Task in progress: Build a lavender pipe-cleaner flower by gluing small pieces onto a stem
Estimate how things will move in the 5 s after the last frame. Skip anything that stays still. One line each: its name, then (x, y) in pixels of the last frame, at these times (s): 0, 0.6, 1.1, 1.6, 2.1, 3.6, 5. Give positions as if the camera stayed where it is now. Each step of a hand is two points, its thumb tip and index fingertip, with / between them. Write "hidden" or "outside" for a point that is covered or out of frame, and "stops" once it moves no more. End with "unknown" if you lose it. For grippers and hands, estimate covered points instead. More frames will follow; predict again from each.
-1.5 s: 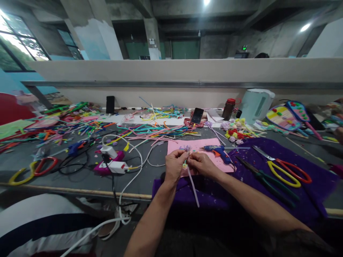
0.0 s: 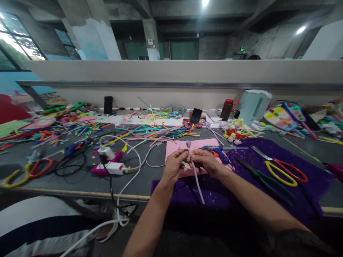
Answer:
lavender pipe-cleaner flower with stem: (193, 167) (194, 168) (194, 171) (192, 173) (190, 172) stops
left hand: (188, 153)/(188, 154) (188, 152)/(187, 157) (193, 155)/(191, 160) stops
right hand: (191, 157)/(191, 162) (194, 151)/(195, 154) (196, 148)/(193, 147) (196, 150)/(197, 152) (198, 150)/(198, 152) (197, 150)/(198, 152) (195, 151)/(197, 155)

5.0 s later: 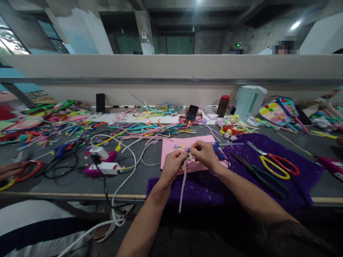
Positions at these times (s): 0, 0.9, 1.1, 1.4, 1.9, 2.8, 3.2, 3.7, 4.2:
lavender pipe-cleaner flower with stem: (185, 172) (187, 170) (187, 170) (188, 170) (188, 171) (186, 167) (186, 167) (190, 165) (191, 164)
left hand: (188, 153)/(188, 158) (186, 150)/(186, 156) (187, 151)/(187, 156) (187, 152)/(188, 155) (188, 153)/(188, 157) (182, 148)/(184, 150) (182, 148)/(183, 148) (182, 149)/(182, 152) (184, 149)/(184, 150)
right hand: (191, 149)/(192, 153) (188, 148)/(189, 153) (188, 148)/(190, 153) (189, 147)/(192, 153) (189, 148)/(192, 154) (191, 146)/(188, 153) (183, 157)/(185, 160) (185, 155)/(188, 159) (187, 155)/(188, 160)

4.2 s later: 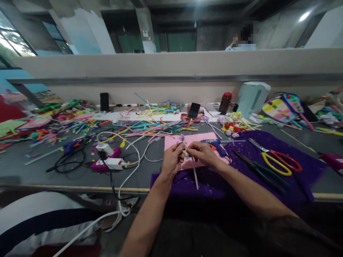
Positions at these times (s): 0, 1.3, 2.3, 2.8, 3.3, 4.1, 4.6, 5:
lavender pipe-cleaner flower with stem: (192, 160) (180, 161) (180, 162) (183, 162) (187, 162) stops
left hand: (185, 146)/(186, 147) (178, 145)/(179, 146) (179, 144)/(179, 147) (182, 145)/(183, 149) (185, 146)/(185, 149) (184, 145)/(185, 150) (185, 146)/(187, 146) (186, 148)/(186, 152)
right hand: (188, 151)/(189, 156) (193, 154)/(189, 151) (190, 152)/(188, 151) (190, 147)/(191, 148) (190, 147)/(192, 150) (192, 149)/(193, 149) (190, 147)/(192, 149) (189, 149)/(191, 151)

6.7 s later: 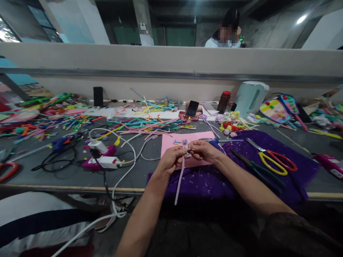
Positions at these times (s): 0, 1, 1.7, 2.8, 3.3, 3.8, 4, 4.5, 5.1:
blue hot glue gun: (214, 143) (214, 143) hidden (219, 131) (209, 135) (204, 142) stops
left hand: (187, 150)/(186, 152) (186, 147)/(184, 150) (187, 147)/(184, 150) (181, 145)/(180, 149) (181, 144)/(179, 149) (182, 145)/(181, 148) stops
right hand: (191, 148)/(191, 151) (191, 146)/(188, 145) (205, 133)/(199, 136) (222, 133)/(221, 138) (210, 145)/(208, 141) (204, 154)/(201, 148) (204, 155)/(201, 149) (204, 155)/(203, 149) (203, 157)/(203, 151)

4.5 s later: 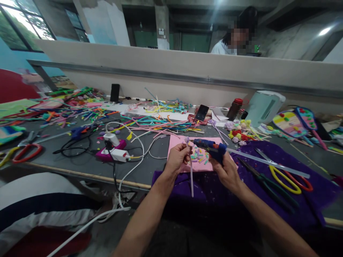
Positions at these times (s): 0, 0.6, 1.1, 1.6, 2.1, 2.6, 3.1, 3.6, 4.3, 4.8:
lavender pipe-cleaner flower with stem: (191, 163) (191, 164) (191, 165) (191, 165) (190, 165) (190, 165) (190, 168) (191, 171) stops
blue hot glue gun: (214, 148) (214, 149) (215, 149) (215, 149) (215, 149) (222, 145) (220, 145) (221, 148) stops
left hand: (192, 147)/(190, 151) (192, 147)/(191, 151) (192, 147)/(190, 151) (192, 147)/(190, 151) (192, 148)/(190, 152) (192, 147)/(190, 152) (196, 151)/(194, 155) (199, 155)/(197, 159) (204, 162)/(200, 169) (203, 163)/(199, 170)
right hand: (213, 160)/(212, 153) (212, 161)/(212, 155) (213, 161)/(212, 154) (213, 160)/(212, 153) (213, 160)/(212, 154) (220, 154)/(218, 151) (222, 148)/(227, 144) (203, 156)/(202, 157) (209, 154)/(207, 154) (207, 156)/(205, 157)

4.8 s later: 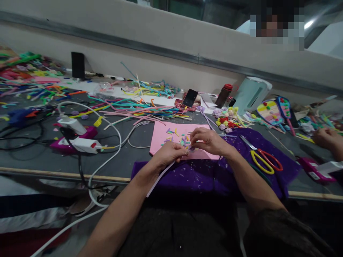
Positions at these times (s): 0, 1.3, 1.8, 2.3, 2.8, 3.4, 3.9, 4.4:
lavender pipe-cleaner flower with stem: (173, 163) (173, 158) (169, 154) (183, 156) (184, 156) (183, 156) (187, 157) (187, 156)
left hand: (189, 153)/(185, 160) (185, 142)/(186, 146) (175, 134)/(178, 133) (176, 136)/(179, 137) (176, 137)/(179, 137) (177, 136)/(177, 138) (180, 140)/(181, 135) (178, 137)/(179, 137)
right hand: (193, 145)/(191, 147) (203, 132)/(198, 131) (173, 141)/(172, 145) (181, 147)/(180, 148) (181, 148)/(179, 148) (179, 146)/(179, 149) (179, 141)/(179, 148) (178, 142)/(178, 149)

